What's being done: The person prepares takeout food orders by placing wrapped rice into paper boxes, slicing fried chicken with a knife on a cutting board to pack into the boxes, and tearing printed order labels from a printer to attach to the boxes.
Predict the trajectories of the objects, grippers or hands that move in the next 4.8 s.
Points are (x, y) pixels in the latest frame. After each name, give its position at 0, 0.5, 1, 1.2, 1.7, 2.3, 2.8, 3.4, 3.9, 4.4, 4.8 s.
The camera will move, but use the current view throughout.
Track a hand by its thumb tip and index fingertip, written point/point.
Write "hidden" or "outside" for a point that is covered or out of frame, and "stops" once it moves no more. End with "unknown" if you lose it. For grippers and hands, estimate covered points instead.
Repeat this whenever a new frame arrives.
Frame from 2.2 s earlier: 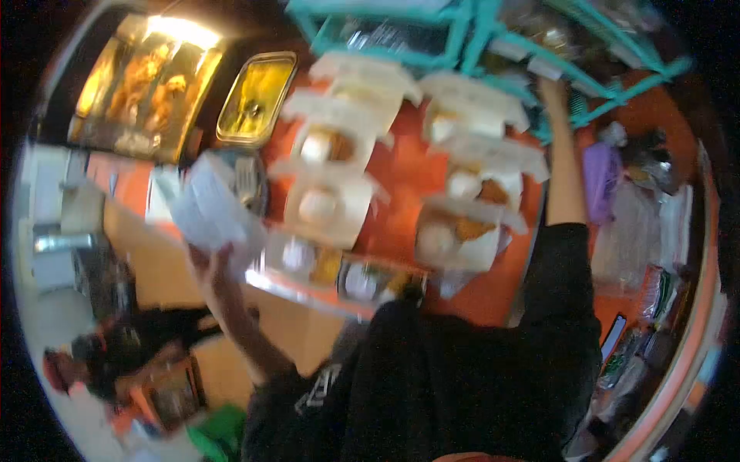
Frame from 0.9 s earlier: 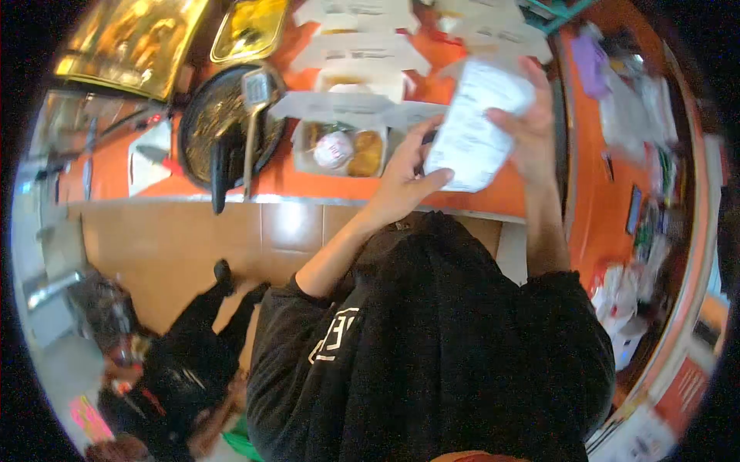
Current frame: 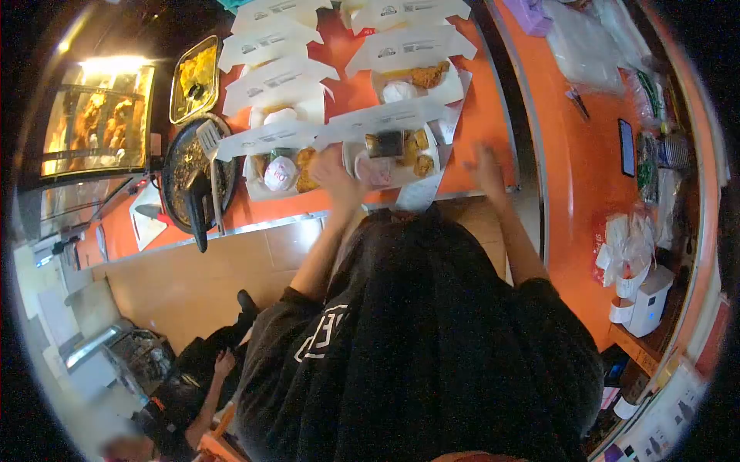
left hand: (365, 158)/(344, 147) (366, 174)/(349, 167) (359, 181)/(351, 159) (364, 194)/(348, 166) (357, 151)/(346, 145) (358, 166)/(353, 159) (379, 190)/(386, 147) (382, 198)/(380, 163) (250, 177)/(238, 175) (251, 176)/(251, 173) (249, 172)/(243, 161)
right hand: (457, 162)/(472, 136) (429, 160)/(436, 150) (429, 162)/(432, 139) (422, 184)/(431, 145) (421, 189)/(434, 141) (414, 191)/(429, 140) (428, 180)/(406, 137) (422, 181)/(417, 148) (323, 164)/(316, 155) (320, 160)/(324, 148) (314, 159)/(311, 140)

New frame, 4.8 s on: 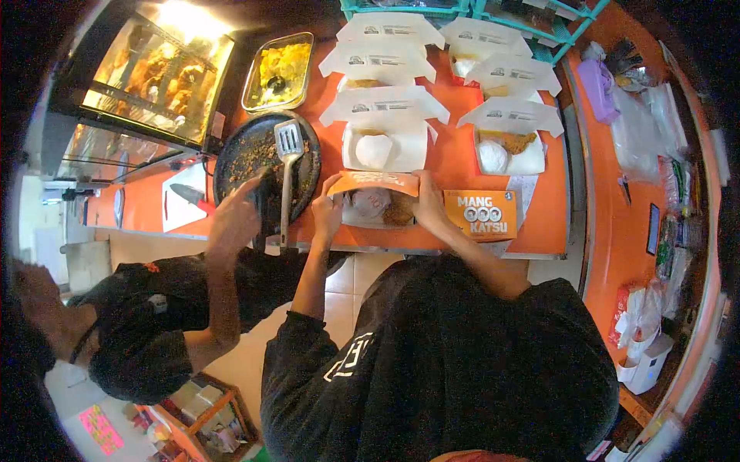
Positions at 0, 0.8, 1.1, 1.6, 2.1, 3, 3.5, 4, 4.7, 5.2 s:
orange Mang Katsu takeout box: (377, 199) (377, 202) (378, 202) (377, 201) (388, 202) (399, 218) stops
left hand: (340, 190)/(336, 177) (357, 225)/(336, 187) (361, 230)/(341, 189) (362, 228)/(344, 187) (403, 196)/(374, 160) (595, 374)/(605, 373) (578, 373)/(587, 369) (567, 373)/(577, 366) (619, 381)/(621, 370) (617, 381)/(615, 378)
right hand: (415, 197)/(418, 178) (420, 196)/(417, 178) (409, 209)/(421, 192) (408, 225)/(413, 180) (398, 226)/(409, 187) (628, 372)/(624, 379) (630, 366)/(626, 362) (626, 361)/(625, 361) (618, 383)/(623, 386) (618, 382)/(621, 383)

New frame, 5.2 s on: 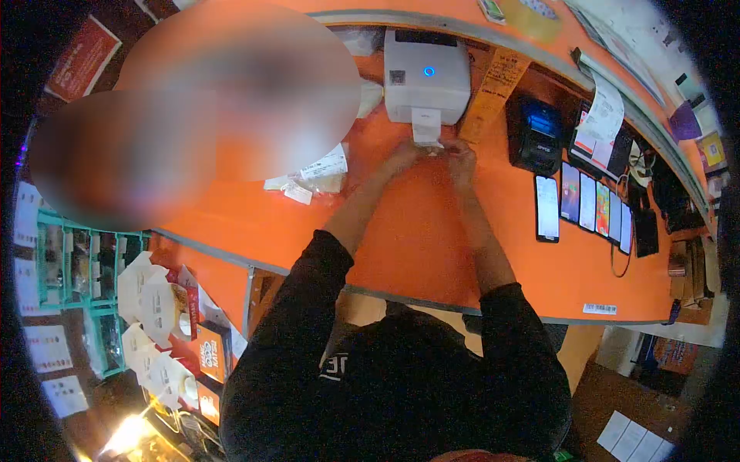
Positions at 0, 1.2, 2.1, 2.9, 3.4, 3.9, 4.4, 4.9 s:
white printed order label: (429, 148) (435, 153) (435, 149) (439, 149) (440, 148) (432, 235) hidden hidden
white printed order label: (427, 133) (426, 130) (427, 127) (429, 124) (431, 125) (385, 213) (221, 365) (221, 357)
left hand: (434, 151)/(436, 150) (434, 140)/(434, 134) (433, 127)/(433, 120) (432, 130)/(431, 123) (433, 126)/(432, 119) (353, 193)/(352, 184) (236, 392)/(228, 391) (226, 370)/(202, 363)
right hand: (435, 148)/(440, 139) (434, 128)/(438, 121) (435, 126)/(442, 122) (439, 127)/(445, 120) (444, 122)/(446, 119) (402, 216)/(414, 214) (214, 363)/(217, 360) (215, 354)/(218, 348)

